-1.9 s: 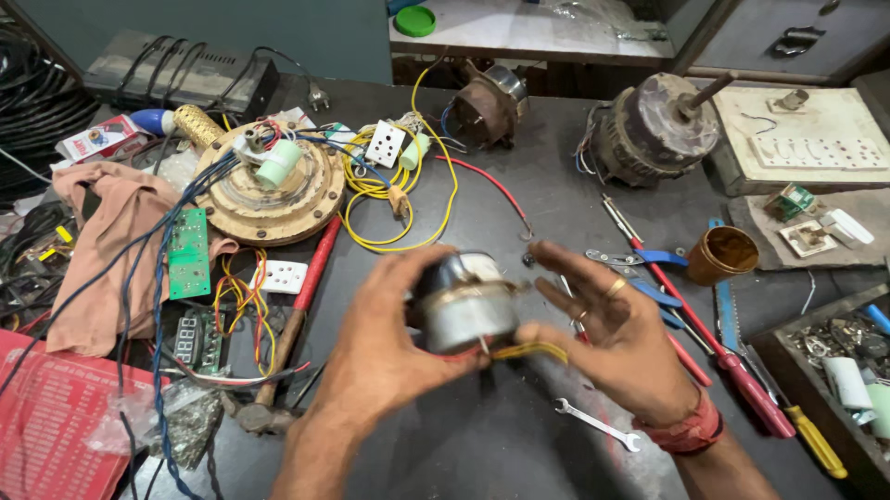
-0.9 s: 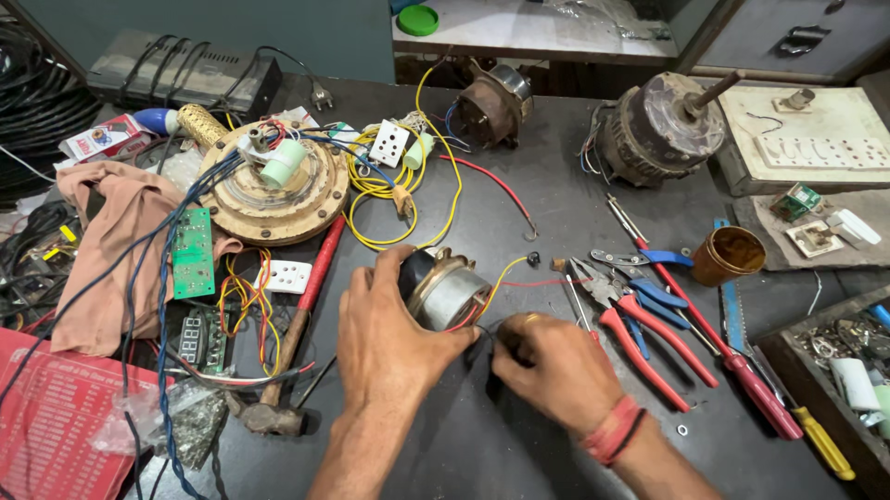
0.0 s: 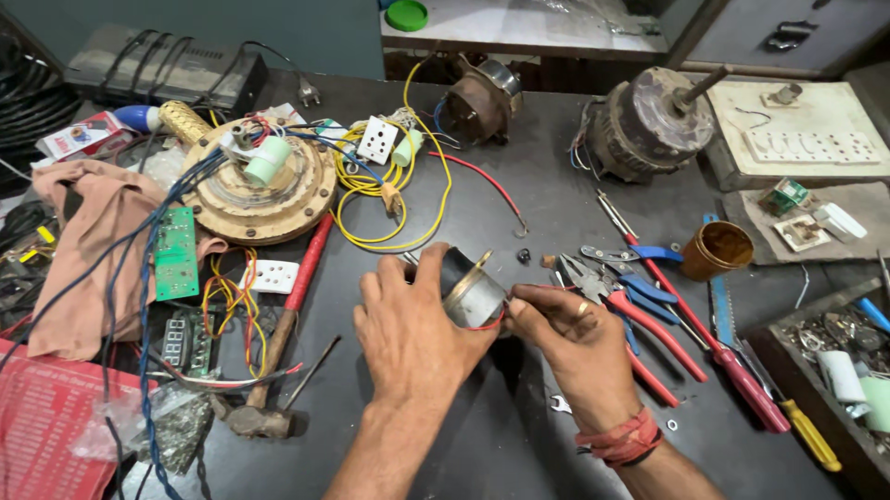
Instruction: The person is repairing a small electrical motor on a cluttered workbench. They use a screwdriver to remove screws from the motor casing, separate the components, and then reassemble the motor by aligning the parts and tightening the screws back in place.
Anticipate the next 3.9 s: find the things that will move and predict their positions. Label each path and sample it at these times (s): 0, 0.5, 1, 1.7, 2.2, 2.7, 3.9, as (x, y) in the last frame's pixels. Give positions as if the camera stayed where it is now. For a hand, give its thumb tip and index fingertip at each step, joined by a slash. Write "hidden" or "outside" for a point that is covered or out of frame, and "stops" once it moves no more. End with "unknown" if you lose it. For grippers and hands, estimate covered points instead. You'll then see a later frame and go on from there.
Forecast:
right hand: (519, 310)/(513, 292) (519, 322)/(515, 306) (522, 319)/(520, 306) (537, 299)/(510, 327) (571, 290)/(523, 316) (577, 292)/(522, 312) (569, 310)/(530, 302)

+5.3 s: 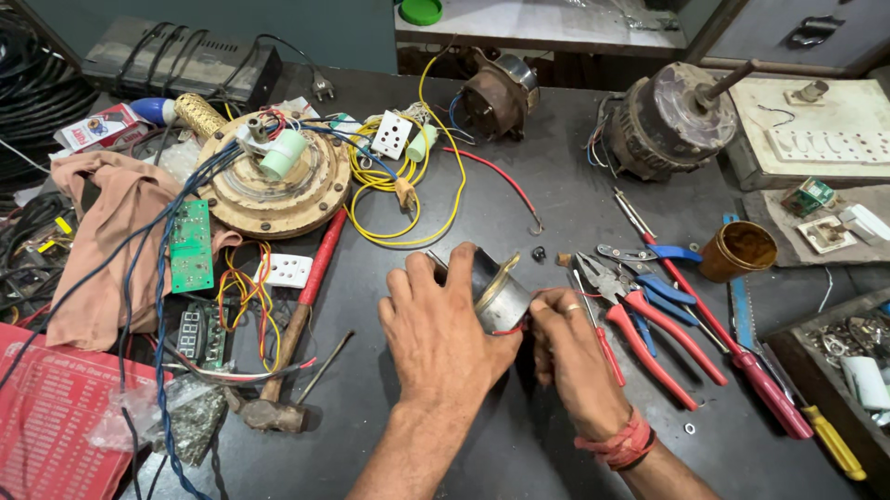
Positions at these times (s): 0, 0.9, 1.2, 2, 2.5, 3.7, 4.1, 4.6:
right hand: (544, 310)/(535, 323) (540, 308)/(528, 315) (537, 310)/(531, 311) (540, 306)/(538, 304) (542, 311)/(540, 307) (535, 311)/(537, 297) (541, 309)/(531, 316) (536, 309)/(534, 300)

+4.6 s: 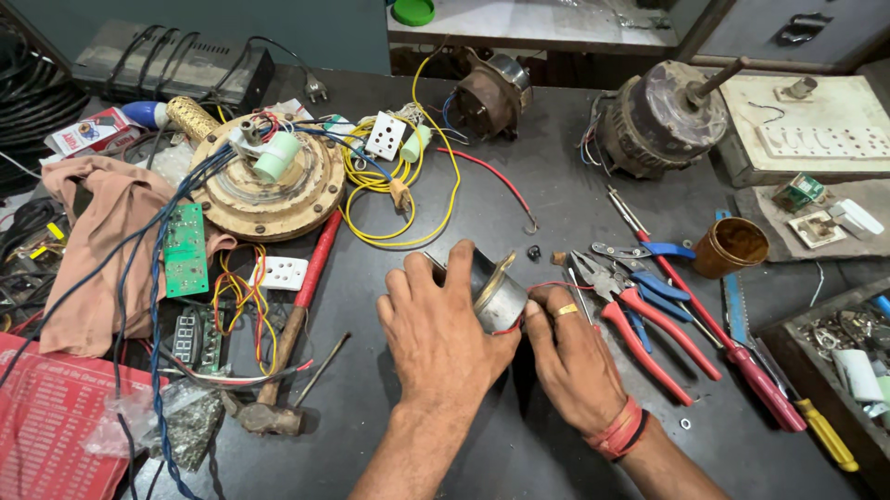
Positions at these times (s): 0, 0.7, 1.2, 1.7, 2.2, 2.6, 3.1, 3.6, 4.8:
small silver and black motor with wires: (494, 292) (490, 287) (493, 288) (491, 289) (466, 272) (458, 269) stops
small silver open-end wrench: hidden (606, 418) (606, 418) (601, 417) (603, 324) (529, 251) (506, 249) (508, 305) (525, 226)
long red screwdriver: (718, 332) (707, 333) (700, 346) stops
left hand: (518, 314)/(464, 244) (514, 317)/(461, 247) (520, 317)/(462, 245) (517, 321)/(460, 241) (492, 310)/(437, 232) stops
right hand: (530, 307)/(529, 299) (769, 374)/(766, 359) (742, 367)/(748, 359) (609, 445)/(605, 406) (632, 341)/(620, 323) (559, 250)/(541, 235) (530, 238)/(517, 227) (518, 314)/(516, 342) (522, 250)/(536, 175)

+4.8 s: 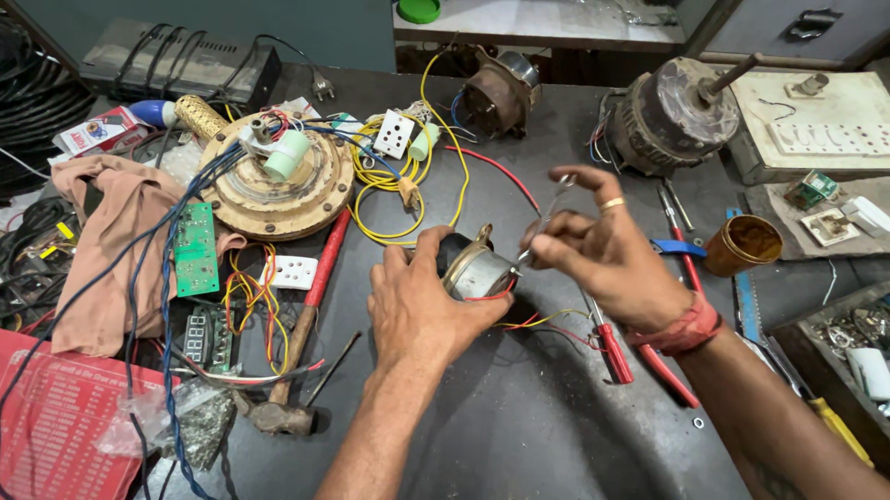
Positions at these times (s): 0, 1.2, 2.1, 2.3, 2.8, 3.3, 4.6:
small silver and black motor with wires: (471, 267) (471, 266) (472, 267) (474, 268) (498, 287) (500, 299) (511, 294)
small silver open-end wrench: (544, 222) (544, 255) (610, 321) (610, 321) (610, 321) hidden hidden
long metal bolt: (679, 204) (679, 204) (679, 204) (679, 199) (632, 239) (551, 283) (550, 299)
left hand: (503, 302)/(445, 225) (503, 301)/(444, 225) (506, 300)/(435, 233) (509, 301)/(437, 231) (528, 321)/(465, 240) (524, 276)/(502, 223) (535, 281)/(514, 277)
right hand: (538, 246)/(551, 171) (548, 266)/(533, 263) (694, 240)/(692, 230) (683, 229)/(694, 225) (658, 265)/(654, 258) (586, 308)/(565, 312) (568, 312)/(546, 338)

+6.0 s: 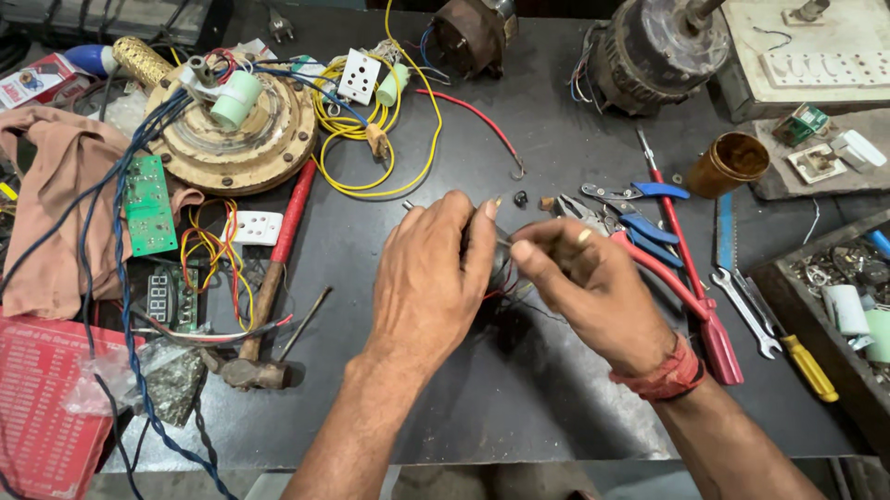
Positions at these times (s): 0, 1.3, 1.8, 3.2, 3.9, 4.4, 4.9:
small silver and black motor with wires: (480, 253) (480, 254) (484, 252) (459, 222) (445, 188) (494, 209) (442, 213)
long metal bolt: (505, 239) (503, 238) (504, 235) (649, 163) (576, 217) (594, 194) (618, 166)
left hand: (494, 214)/(468, 234) (491, 214)/(468, 234) (483, 207)/(462, 227) (499, 246)/(424, 183) (401, 195)/(431, 196) (476, 222)/(485, 205) (382, 201)/(464, 207)
right hand: (524, 257)/(517, 251) (514, 254)/(505, 259) (523, 253)/(515, 241) (636, 188)/(633, 144) (572, 227)/(569, 201) (509, 263)/(534, 214) (612, 184)/(579, 166)

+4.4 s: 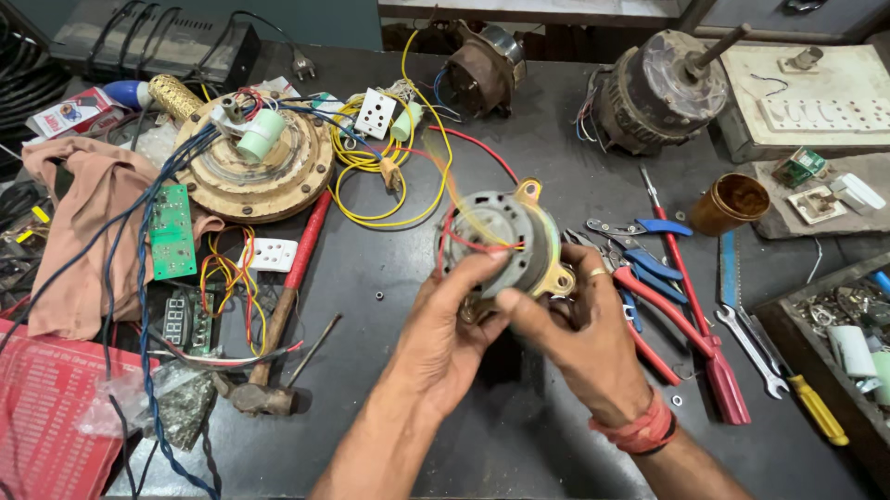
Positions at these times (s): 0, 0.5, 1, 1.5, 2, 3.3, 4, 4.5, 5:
small silver and black motor with wires: (501, 246) (451, 248) (453, 247) (457, 247) (455, 247) (483, 250) (468, 249) (477, 251) (468, 248)
long metal bolt: (596, 235) (618, 210) (582, 229) (579, 231) (567, 237) (545, 263) (529, 253) hidden hidden
left hand: (484, 258)/(492, 241) (395, 236)/(472, 242) (395, 236)/(481, 243) (400, 232)/(480, 240) (399, 233)/(481, 243) (426, 237)/(490, 249) (418, 237)/(479, 247) (428, 235)/(487, 250) (446, 242)/(484, 232)
right hand: (515, 298)/(539, 250) (614, 227)/(583, 208) (605, 227)/(595, 211) (603, 227)/(595, 210) (586, 237)/(579, 218) (564, 251)/(562, 250) (549, 269)/(544, 255) (555, 260)/(542, 269) (479, 310)/(514, 247)

